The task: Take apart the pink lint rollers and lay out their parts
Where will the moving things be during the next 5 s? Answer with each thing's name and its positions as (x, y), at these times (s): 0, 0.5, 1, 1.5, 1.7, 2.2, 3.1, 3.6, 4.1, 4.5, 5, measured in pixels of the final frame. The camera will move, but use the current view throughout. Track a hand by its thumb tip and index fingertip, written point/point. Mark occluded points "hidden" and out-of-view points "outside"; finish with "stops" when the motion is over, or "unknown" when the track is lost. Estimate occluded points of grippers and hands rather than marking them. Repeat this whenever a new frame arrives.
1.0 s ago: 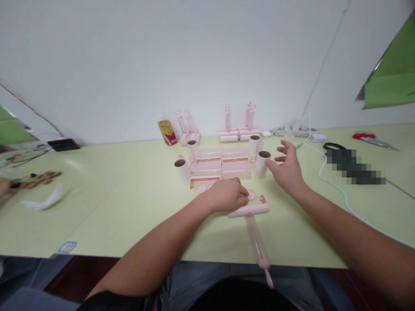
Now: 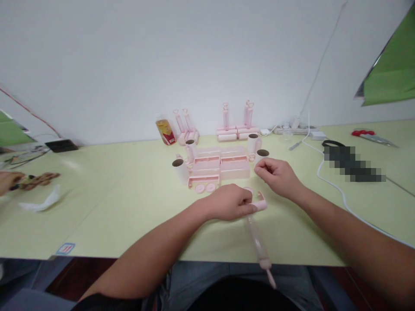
pink roller frame: (253, 206) (229, 180) (234, 187) (232, 180) (233, 179) (218, 163) (244, 182) (239, 181) stops
translucent pink roller handle: (258, 241) (247, 185) (252, 186) (250, 179) (253, 178) (264, 158) (268, 157) (267, 152) (254, 162) (252, 165) (241, 163)
pink handle plug with hanging loop: (270, 277) hidden hidden hidden hidden hidden hidden hidden hidden hidden (258, 165)
left hand: (257, 209)/(243, 210) (231, 164)/(227, 172) (241, 187)/(247, 188) (238, 182)/(246, 180) (239, 183)/(245, 180) (222, 159)/(222, 161) (244, 178)/(243, 178) (256, 193)/(252, 169) (252, 189)/(249, 166) (250, 183)/(245, 162) (234, 168)/(231, 160)
right hand: (256, 168)/(258, 174) (249, 197)/(241, 190) (250, 198)/(248, 194) (252, 190)/(242, 181) (252, 190)/(242, 182) (265, 169)/(262, 158) (264, 168)/(264, 157) (264, 166)/(264, 156) (253, 170)/(253, 168) (251, 172)/(250, 170) (256, 167)/(253, 173)

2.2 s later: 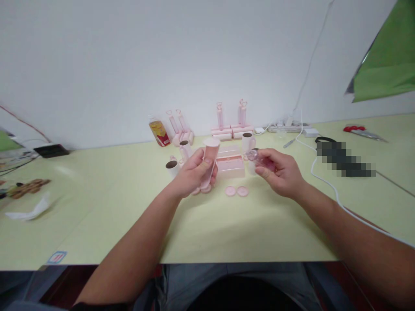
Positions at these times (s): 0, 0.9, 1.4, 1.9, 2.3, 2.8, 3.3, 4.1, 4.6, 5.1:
pink roller frame: (209, 164) (238, 182) (231, 182) stops
translucent pink roller handle: (255, 157) (259, 156) (259, 152) (247, 162) (245, 165) (234, 163) (231, 164) (232, 165) (232, 160) (250, 165)
pink handle plug with hanging loop: hidden hidden hidden hidden hidden (250, 165) (250, 163) (253, 166) (271, 149) (261, 170)
left hand: (213, 160)/(214, 162) (239, 178)/(237, 178) (251, 193)/(246, 168) (246, 189)/(242, 166) (244, 182)/(239, 162) (227, 168)/(224, 160) (226, 167)/(222, 168) (222, 159)/(221, 168) (240, 160)/(237, 158) (259, 164)/(249, 164)
right hand: (257, 168)/(254, 157) (257, 167)/(256, 156) (256, 165)/(256, 155) (247, 169)/(247, 167) (245, 172)/(243, 169) (249, 167)/(246, 172) (253, 161)/(255, 167) (257, 163)/(252, 170) (268, 149)/(270, 150) (259, 174)/(264, 175)

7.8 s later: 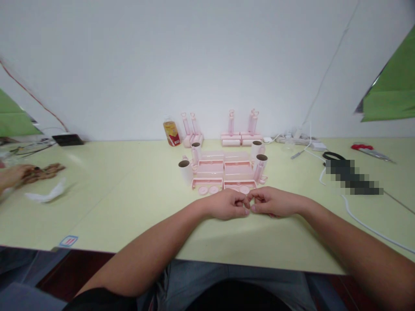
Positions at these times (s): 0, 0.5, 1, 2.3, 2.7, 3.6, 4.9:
white lint roll: (260, 166) (260, 166) (260, 166) (260, 166) (260, 166) (270, 151) (231, 178)
round pink end cap: (244, 190) (244, 190) (244, 190) (244, 190) (244, 190) (244, 190) (249, 200)
left hand: (249, 215)/(251, 212) (250, 215)/(251, 211) (250, 215)/(251, 211) (250, 215)/(249, 210) (249, 215)/(249, 210) (247, 192)/(246, 188) (233, 178)/(230, 174)
right hand: (254, 210)/(250, 209) (253, 209)/(249, 208) (253, 209)/(249, 208) (272, 165)/(270, 159) (268, 168)/(263, 157) (284, 163)/(283, 160) (251, 205)/(247, 201)

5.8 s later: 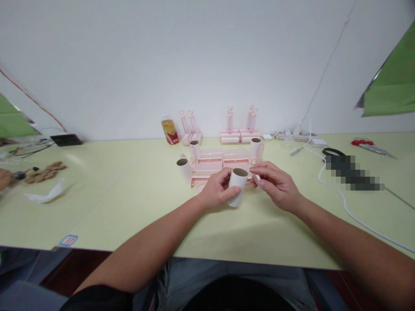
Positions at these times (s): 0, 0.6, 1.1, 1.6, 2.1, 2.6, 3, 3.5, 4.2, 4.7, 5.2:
white lint roll: (237, 187) (238, 191) (240, 192) (241, 195) (240, 196) (238, 192) (237, 194) (223, 175) (236, 179) (233, 170) (242, 170)
round pink end cap: (256, 179) (257, 177) (253, 177) (249, 180) (247, 181) (246, 176) (245, 177) (223, 157) (221, 166) hidden hidden
round pink end cap: (233, 187) (233, 187) (233, 187) (233, 187) (233, 187) (233, 187) (233, 187) (233, 187) (248, 202) (258, 175) (264, 169)
left hand: (242, 191)/(241, 177) (244, 194)/(243, 180) (246, 196)/(246, 181) (248, 201)/(247, 184) (249, 202)/(248, 185) (246, 193)/(246, 182) (245, 196)/(246, 183) (226, 169)/(222, 157) (225, 166)/(215, 173) (219, 161)/(215, 169) (228, 164)/(227, 171)
right hand: (259, 183)/(251, 174) (259, 183)/(261, 180) (257, 184)/(262, 183) (255, 187)/(259, 188) (254, 189)/(252, 185) (264, 181)/(268, 165) (257, 192)/(254, 169) (245, 203)/(234, 190) (249, 206)/(245, 203) (257, 181)/(267, 185) (260, 177)/(268, 179)

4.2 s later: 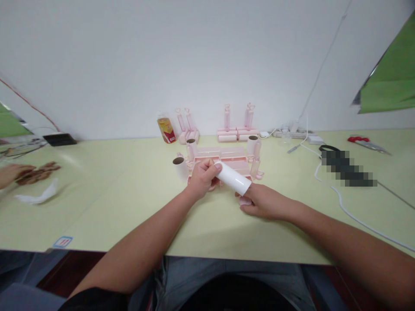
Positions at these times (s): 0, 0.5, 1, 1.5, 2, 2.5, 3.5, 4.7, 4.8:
white lint roll: (233, 178) (229, 169) (239, 168) (245, 186) (243, 184) (242, 182) (220, 160) (233, 170) (234, 172)
pink roller frame: (237, 181) (237, 181) (237, 181) (237, 181) (237, 181) (237, 181) (237, 189) (245, 189) (246, 190)
round pink end cap: (244, 200) (255, 174) (260, 168) (256, 172) (252, 170) (250, 165) (220, 141) (238, 153) (239, 154)
left hand: (221, 165)/(212, 172) (215, 160)/(212, 168) (224, 163)/(224, 170) (247, 207)/(249, 195) (247, 206)/(246, 196) (246, 203)/(246, 193) (223, 164)/(221, 179) (231, 174)/(228, 189) (231, 174)/(228, 191)
right hand: (246, 205)/(242, 201) (254, 179)/(264, 183) (256, 175)/(265, 177) (256, 181)/(259, 174) (258, 181)/(263, 154) (255, 191)/(253, 158) (256, 186)/(255, 188) (252, 170)/(253, 178) (252, 170)/(253, 178)

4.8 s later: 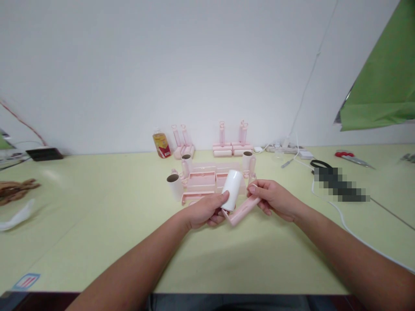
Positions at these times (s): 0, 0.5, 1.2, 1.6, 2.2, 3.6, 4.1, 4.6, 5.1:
white lint roll: (231, 190) (234, 192) (236, 191) (235, 198) (234, 207) (236, 209) (236, 208) (235, 203) (237, 202)
pink roller frame: (244, 210) (243, 208) (245, 208) (242, 212) (243, 219) (248, 221) (247, 221) (249, 205) (250, 203)
round pink end cap: (236, 171) (240, 174) (242, 174) (244, 182) (246, 204) (248, 208) (247, 207) (246, 201) (247, 199)
left hand: (228, 193)/(226, 211) (227, 189)/(231, 212) (232, 192)/(230, 212) (238, 214)/(234, 214) (237, 223)/(230, 213) (248, 211)/(230, 214) (248, 209)/(230, 212) (244, 208)/(228, 207) (244, 207)/(237, 205)
right hand: (249, 188)/(250, 196) (250, 185)/(248, 194) (251, 185)/(250, 194) (250, 191)/(248, 196) (246, 211)/(247, 215) (242, 209)/(247, 218) (243, 207)/(245, 216) (241, 216)/(247, 207) (242, 208)/(239, 200)

